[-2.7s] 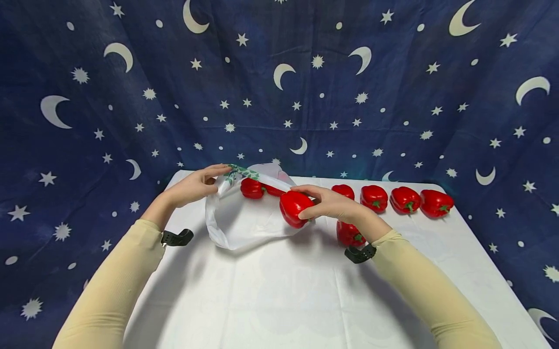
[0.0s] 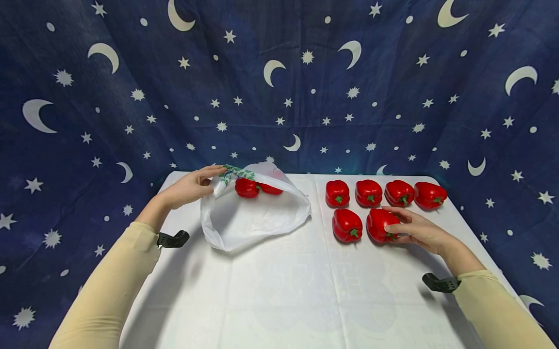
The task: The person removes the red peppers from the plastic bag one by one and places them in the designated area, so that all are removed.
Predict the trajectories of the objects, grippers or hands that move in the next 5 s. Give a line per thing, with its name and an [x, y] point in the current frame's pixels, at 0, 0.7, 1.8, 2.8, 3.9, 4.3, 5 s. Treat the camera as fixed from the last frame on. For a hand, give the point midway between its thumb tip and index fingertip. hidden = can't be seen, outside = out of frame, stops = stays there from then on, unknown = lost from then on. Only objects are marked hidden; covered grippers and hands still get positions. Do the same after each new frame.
left hand: [220, 180] [220, 181] [221, 177] [228, 168] [229, 164] [231, 163] [234, 162]
right hand: [388, 218] [386, 218] [389, 218] [336, 210] [255, 199] [250, 187] [248, 183]

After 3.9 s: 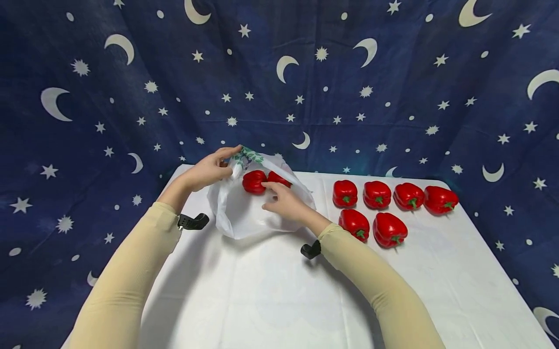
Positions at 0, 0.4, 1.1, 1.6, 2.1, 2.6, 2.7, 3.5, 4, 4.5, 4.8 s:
red bell pepper: [254, 182] [253, 182] [252, 182] [253, 185] [255, 199] [262, 211] stops
right hand: [263, 195] [258, 183] [256, 179] [256, 184] [258, 199] [265, 211] [265, 211] [260, 208] stops

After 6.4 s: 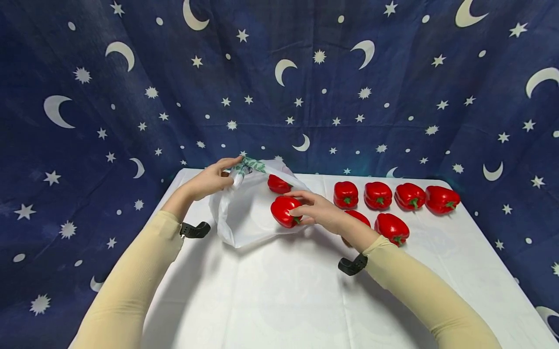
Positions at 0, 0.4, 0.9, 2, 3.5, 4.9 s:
red bell pepper: [286, 211] [316, 208] [356, 206] [430, 211] [426, 229] [428, 229]
right hand: [289, 205] [321, 202] [364, 199] [444, 205] [434, 222] [444, 224]

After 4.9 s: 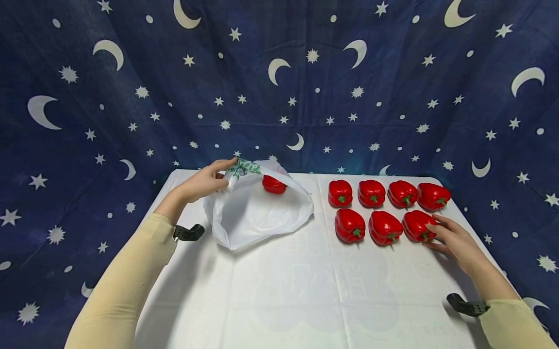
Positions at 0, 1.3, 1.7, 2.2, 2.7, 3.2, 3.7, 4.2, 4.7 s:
red bell pepper: [274, 184] [274, 184] [274, 184] [274, 184] [275, 182] [274, 181] [272, 183] [266, 196] [265, 200]
left hand: [234, 171] [237, 168] [241, 163] [246, 156] [248, 156] [245, 159] [245, 162] [242, 165] [242, 166]
right hand: [436, 220] [393, 199] [327, 212] [287, 207] [277, 186] [275, 178] [274, 181] [268, 194] [266, 200]

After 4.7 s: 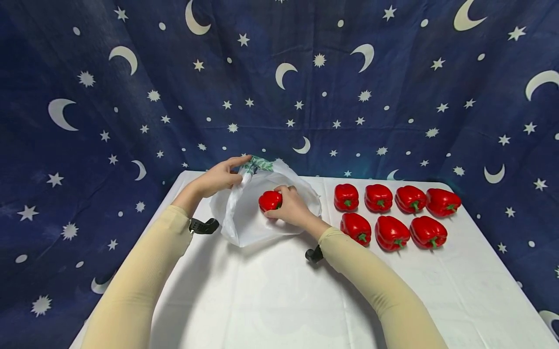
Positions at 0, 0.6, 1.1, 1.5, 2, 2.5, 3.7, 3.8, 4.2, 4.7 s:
red bell pepper: [271, 202] [271, 205] [271, 205] [271, 204] [272, 204] [271, 208] [337, 205] [345, 204] [372, 206] [409, 206]
right hand: [272, 202] [270, 199] [272, 194] [270, 197] [270, 197] [269, 200] [339, 197] [347, 198] [376, 199] [416, 197]

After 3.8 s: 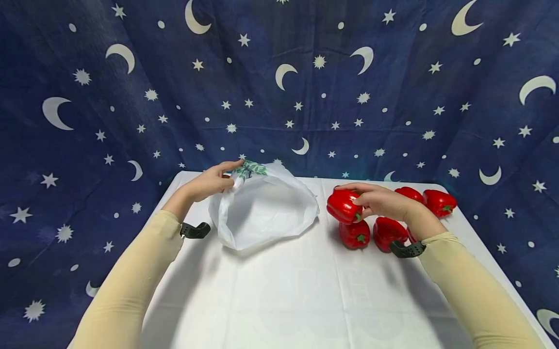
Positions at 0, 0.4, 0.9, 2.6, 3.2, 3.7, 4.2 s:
red bell pepper: [345, 206] [372, 207] [408, 207] [460, 231] [459, 233] [457, 233] hidden
right hand: [346, 199] [375, 200] [414, 198] [467, 218] stops

